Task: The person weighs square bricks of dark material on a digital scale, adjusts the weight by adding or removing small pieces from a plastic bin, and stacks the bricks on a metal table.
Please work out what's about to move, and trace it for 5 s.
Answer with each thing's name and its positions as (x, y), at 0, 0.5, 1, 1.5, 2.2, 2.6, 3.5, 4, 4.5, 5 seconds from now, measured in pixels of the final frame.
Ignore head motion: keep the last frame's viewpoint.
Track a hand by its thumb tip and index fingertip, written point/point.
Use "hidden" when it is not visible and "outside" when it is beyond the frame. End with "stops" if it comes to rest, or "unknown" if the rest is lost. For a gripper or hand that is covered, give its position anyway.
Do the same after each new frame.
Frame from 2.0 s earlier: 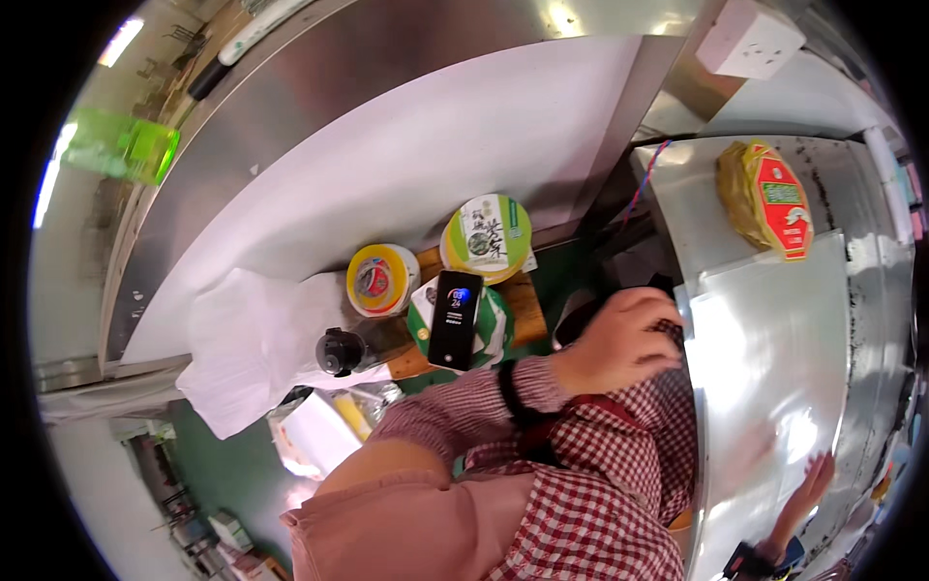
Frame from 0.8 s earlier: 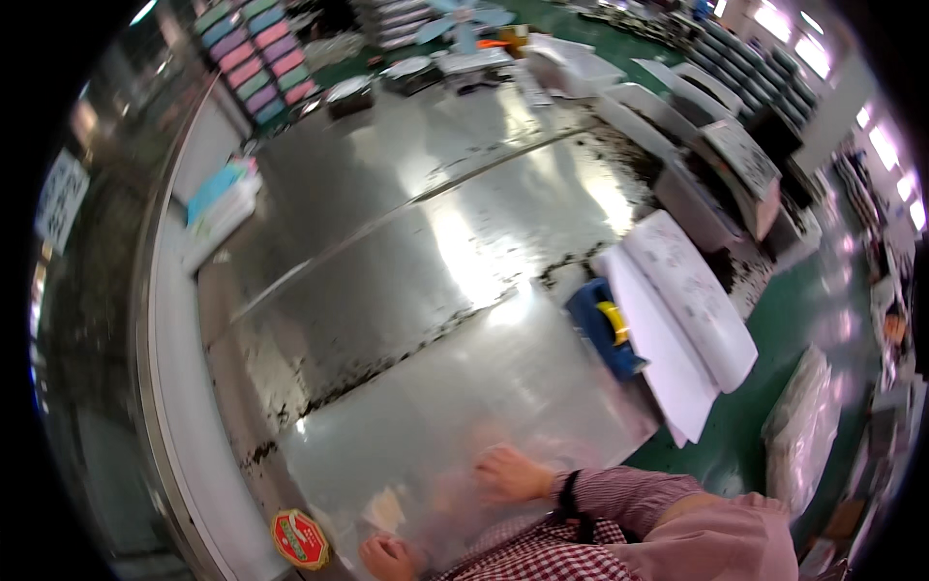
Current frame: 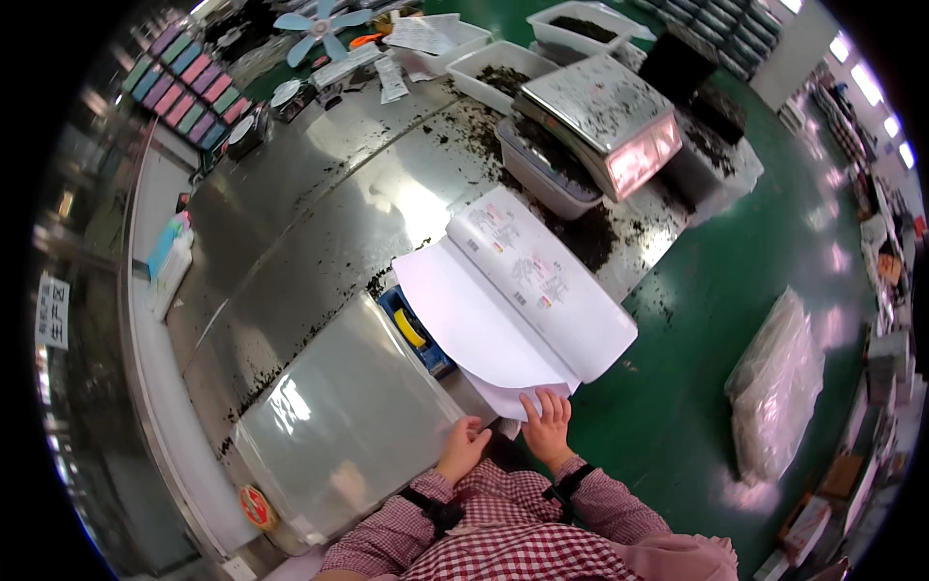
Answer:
stack of white printed paper: (515, 302) (504, 299) (524, 289) (521, 301) (493, 338) (506, 306) (482, 315) stops
thick stack of dark seaweed squares: hidden hidden hidden hidden (676, 51) (676, 51) (645, 36) (549, 127) (530, 150) (563, 109)
thin stack of dark seaweed squares: hidden hidden hidden hidden hidden hidden hidden hidden (598, 82) (639, 72)
left hand: (489, 432)/(478, 421) (491, 358)/(490, 358) (515, 363)/(503, 361) (509, 371)/(499, 376) (473, 412)/(457, 412) (546, 334)/(511, 329) (611, 179)/(594, 172) (573, 140)/(539, 143) (534, 179)/(510, 179) (612, 145)/(561, 150)
right hand: (529, 421)/(525, 394) (559, 409)/(557, 403) (582, 305)/(593, 275) (574, 308)/(581, 282) (557, 301)/(552, 291) (685, 135)/(684, 131) (677, 47)/(680, 50) (611, 139)/(594, 91) (627, 91)/(617, 79) (647, 144)/(609, 101)

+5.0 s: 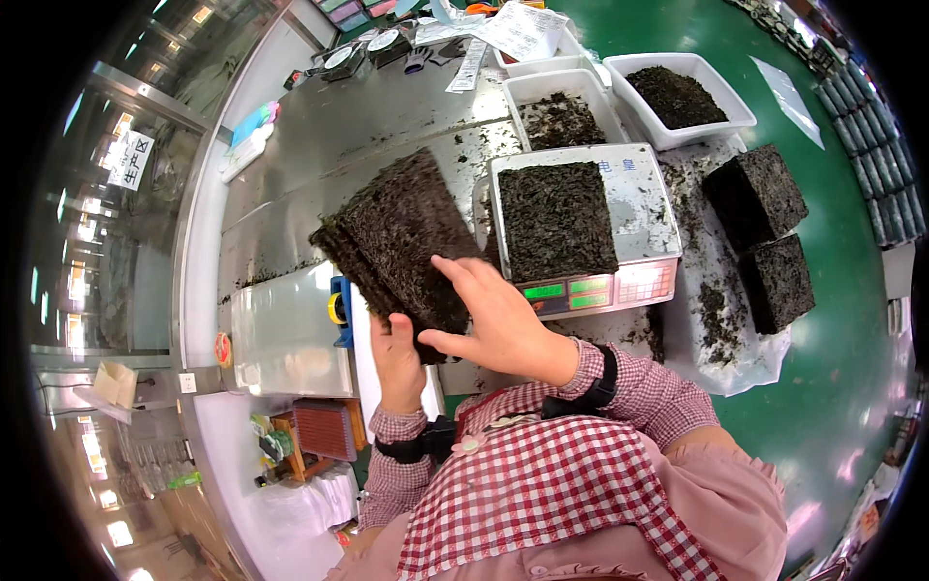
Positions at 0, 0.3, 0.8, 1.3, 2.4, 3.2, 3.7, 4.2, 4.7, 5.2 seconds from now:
thick stack of dark seaweed squares: (404, 247) (358, 295) (409, 276) (402, 293) (409, 274) (547, 222) (547, 222) (544, 226) (521, 223) (521, 197)
thin stack of dark seaweed squares: (556, 219) (556, 219) (556, 219) (555, 224) (562, 223) (645, 207) (640, 213) (651, 211) stops
left hand: (392, 313)/(392, 281) (308, 343)/(336, 314) (376, 330)/(401, 290) (341, 338)/(374, 305) (356, 313)/(360, 286) (458, 239)/(456, 225) (453, 233)/(464, 230) (492, 225)/(478, 224) (484, 242)/(477, 221) (509, 241)/(479, 205)
right hand: (442, 326)/(453, 256) (596, 207)/(581, 192) (502, 308)/(491, 254) (603, 223)/(610, 190) (616, 191)/(595, 177) (690, 205)/(695, 188) (663, 206)/(663, 199) (594, 228)/(611, 212) (560, 225)/(592, 185) (563, 226)/(577, 184)

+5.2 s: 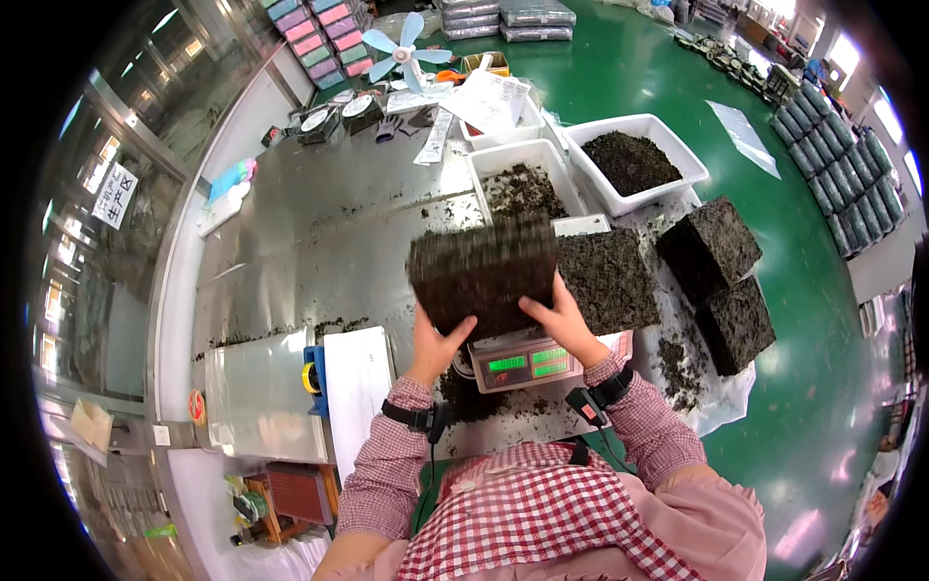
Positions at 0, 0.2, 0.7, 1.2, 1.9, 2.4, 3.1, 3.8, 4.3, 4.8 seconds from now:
thick stack of dark seaweed squares: (483, 276) (492, 282) (497, 289) stops
thin stack of dark seaweed squares: (604, 280) (604, 280) (598, 253) (605, 276) stops
green-handled tool: hidden hidden hidden hidden (480, 335) (469, 327) (436, 306) (434, 315) (456, 306) (456, 306)
left hand: (473, 318)/(444, 284) (472, 298)/(458, 286) (401, 354)/(396, 356) (488, 430)/(437, 396) (449, 332)/(444, 318) (457, 338)/(454, 330) (416, 322)/(421, 313) (417, 336)/(420, 326) (440, 356)/(443, 335) (461, 406)/(447, 368)
right hand: (523, 302)/(535, 260) (526, 293)/(553, 266) (631, 259)/(639, 240) (576, 402)/(571, 390) (513, 416)/(518, 405) (510, 413)/(516, 405) (513, 423)/(515, 412) (523, 422)/(529, 422) (520, 416)/(523, 410) (508, 425)/(513, 400)

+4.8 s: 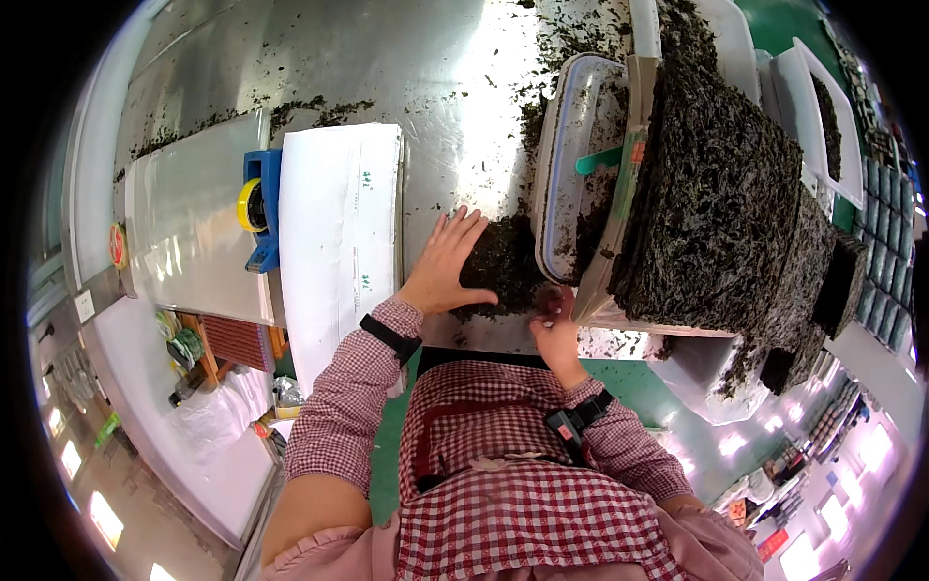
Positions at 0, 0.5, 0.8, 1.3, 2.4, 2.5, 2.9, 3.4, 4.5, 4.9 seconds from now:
left hand: (498, 289)/(492, 223) (510, 294)/(525, 267) (484, 240)/(477, 233) (836, 235)/(791, 157) (500, 305)/(440, 246) (502, 299)/(453, 232) (505, 248)/(499, 218) (523, 277)/(525, 221) (801, 198)/(781, 172) (760, 180)/(749, 140)
right hand: (537, 315)/(556, 285) (531, 302)/(536, 277) (580, 352)/(578, 334) (633, 355)/(630, 336) (585, 269)/(583, 260) (550, 277)/(559, 263) (524, 262)/(526, 259) (539, 281)/(538, 267) (766, 377)/(757, 365) (825, 290)/(825, 278)

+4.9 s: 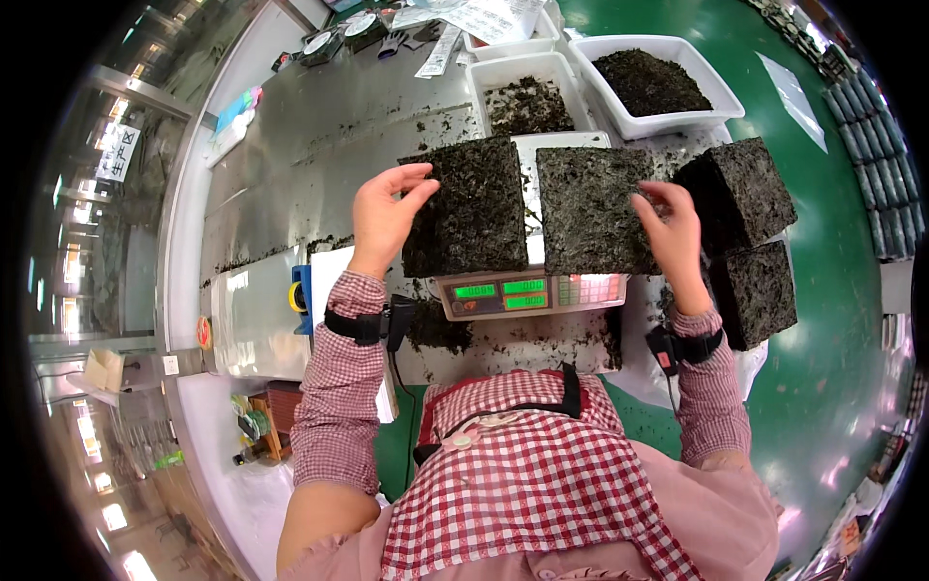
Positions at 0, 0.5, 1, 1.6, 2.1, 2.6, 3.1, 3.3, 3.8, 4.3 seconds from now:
thick stack of dark seaweed squares: (464, 208) (464, 208) (464, 208) (464, 208) (464, 208) (466, 201) (462, 202) (453, 207) (375, 177) (346, 199)
thin stack of dark seaweed squares: (598, 211) (598, 211) (598, 211) (601, 214) (618, 195) hidden hidden hidden hidden hidden
left hand: (428, 183)/(429, 169) (386, 239)/(382, 223) (375, 258)/(375, 246) (376, 247)/(381, 235) (355, 199)/(375, 189) (407, 194)/(391, 185) (423, 189)/(438, 194) (419, 199)/(435, 207) (352, 191)/(362, 186) (354, 234)/(341, 211)
right hand: (633, 198)/(637, 190) (481, 198)/(482, 195) (523, 82)/(534, 88) (638, 165)/(665, 158) (660, 195)/(659, 188) (511, 174)/(547, 169) (500, 182)/(509, 194) (477, 197)/(491, 199) (410, 144)/(458, 134) (661, 112)/(671, 133)

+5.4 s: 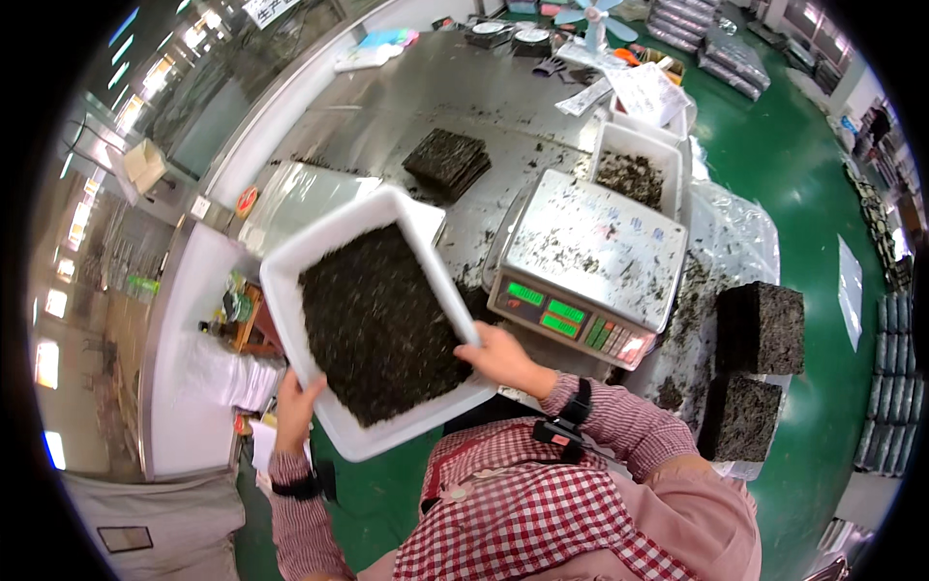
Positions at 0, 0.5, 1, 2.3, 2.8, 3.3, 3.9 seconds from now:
white plastic bin full of seaweed bits: (380, 322) (403, 443) (433, 401) (440, 414) (411, 442) (369, 402) (718, 142)
left hand: (323, 382)/(317, 368) (402, 490)/(395, 486) (437, 433)/(430, 430) (434, 453)/(428, 449) (404, 490)/(399, 485) (316, 471)/(322, 466) (384, 323)/(391, 337)
right hand: (461, 348)/(465, 339) (487, 328)/(495, 303) (463, 348)/(460, 324) (513, 379)/(532, 357) (446, 420)/(449, 418) (449, 384)/(448, 375) (726, 189)/(721, 195)

